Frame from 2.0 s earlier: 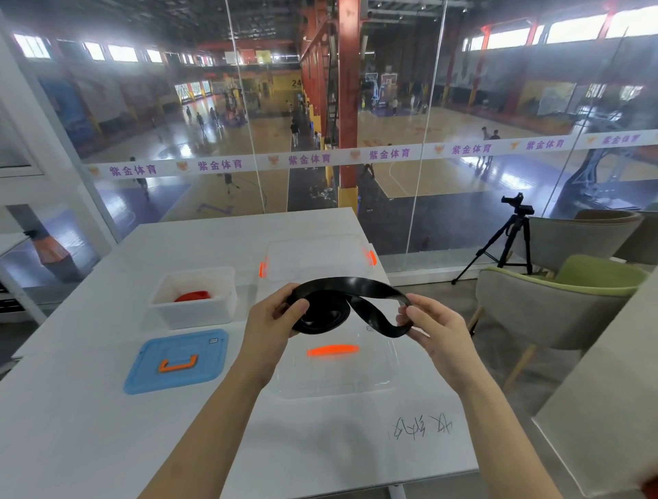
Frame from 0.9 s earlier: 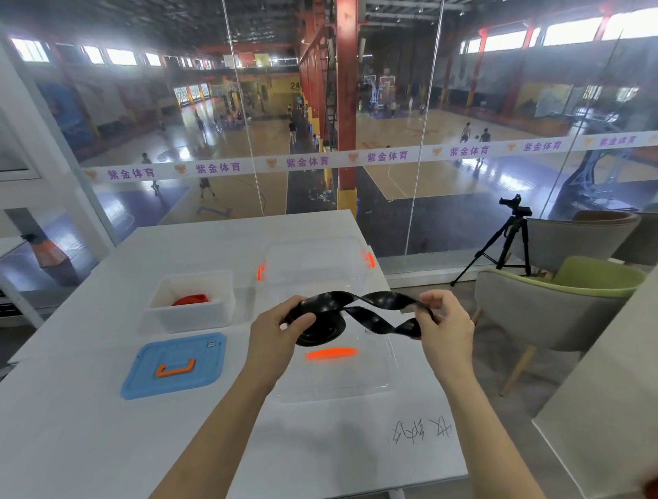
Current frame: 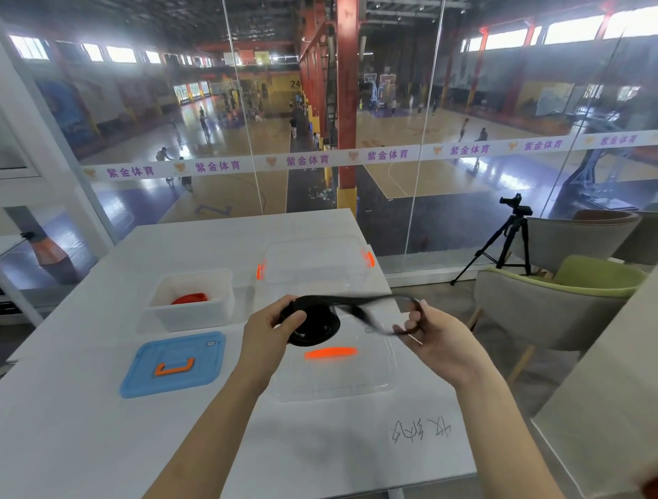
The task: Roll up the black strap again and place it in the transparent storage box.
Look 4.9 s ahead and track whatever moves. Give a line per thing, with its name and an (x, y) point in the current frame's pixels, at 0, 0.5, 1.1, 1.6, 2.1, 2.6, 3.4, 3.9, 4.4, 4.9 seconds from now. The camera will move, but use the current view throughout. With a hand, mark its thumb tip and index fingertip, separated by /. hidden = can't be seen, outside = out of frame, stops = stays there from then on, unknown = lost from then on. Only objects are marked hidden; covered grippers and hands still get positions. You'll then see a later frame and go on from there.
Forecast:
black strap: (325, 316) (331, 315) (340, 329) (339, 341) (342, 336) (335, 307) (316, 338) (259, 309) (210, 287) (232, 258)
left hand: (301, 314)/(311, 304) (301, 313)/(314, 301) (327, 319)/(334, 307) (327, 326)/(338, 319) (331, 322)/(343, 316) (307, 296)/(319, 285) (314, 334)/(323, 322) (266, 311)/(270, 307) (228, 294)/(236, 289) (238, 266)/(244, 258)
right hand: (417, 306)/(406, 313) (425, 297)/(411, 287) (359, 324)/(358, 308) (360, 331)/(359, 318) (364, 331)/(362, 319) (371, 323)/(370, 309) (338, 330)/(333, 322) (293, 311)/(291, 296) (255, 291)/(250, 277) (281, 267)/(280, 256)

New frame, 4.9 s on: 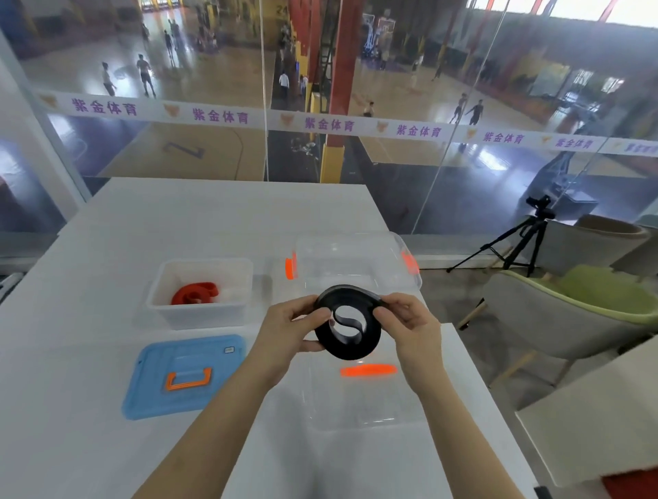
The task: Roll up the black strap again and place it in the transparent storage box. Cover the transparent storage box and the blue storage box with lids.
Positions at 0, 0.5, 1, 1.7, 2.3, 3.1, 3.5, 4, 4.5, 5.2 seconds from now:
black strap: (347, 322) (357, 275) (345, 261) (324, 276) (314, 283) stops
transparent lid with orange handle: (368, 371) (368, 371) (368, 371) (368, 371) (368, 371) (368, 371) (368, 371) (368, 371) (365, 378) (374, 315)
left hand: (326, 311)/(336, 301) (339, 271)/(342, 265) (330, 248)/(332, 254) (310, 264)/(295, 250) (312, 269)/(294, 248) (311, 269)/(293, 248) (319, 281)/(310, 262) (328, 369)/(309, 349) (334, 380)/(301, 363) (341, 314)/(310, 305)
right hand: (379, 313)/(382, 301) (378, 270)/(376, 259) (357, 256)/(357, 247) (333, 273)/(336, 269) (322, 278)/(324, 274) (323, 271)/(330, 267) (350, 266)/(348, 264) (404, 352)/(402, 344) (410, 379)/(414, 361) (423, 315)/(433, 301)

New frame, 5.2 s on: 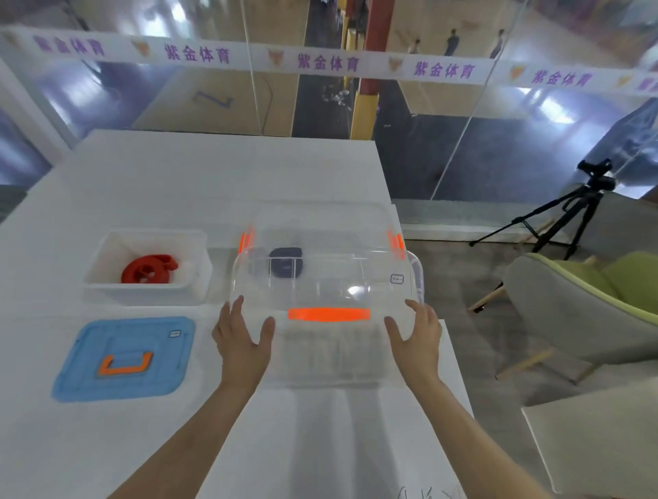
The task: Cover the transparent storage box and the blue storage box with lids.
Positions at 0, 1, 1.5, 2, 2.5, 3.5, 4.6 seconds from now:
transparent lid with orange handle: (328, 314) (321, 239) stops
blue lid with orange handle: (125, 358) (125, 358) (125, 358) (125, 358) (128, 356) (120, 304) (159, 260)
left hand: (268, 317)/(241, 300) (293, 262)/(253, 230) (292, 252)/(269, 233) (211, 320)/(202, 310) (82, 365)/(74, 344) (39, 322)/(29, 296) (103, 281)/(94, 253)
right hand: (386, 320)/(404, 303) (359, 252)/(377, 230) (357, 259)/(364, 244) (267, 327)/(263, 306) (145, 358)/(155, 334) (123, 321)/(138, 305) (157, 276)/(179, 263)

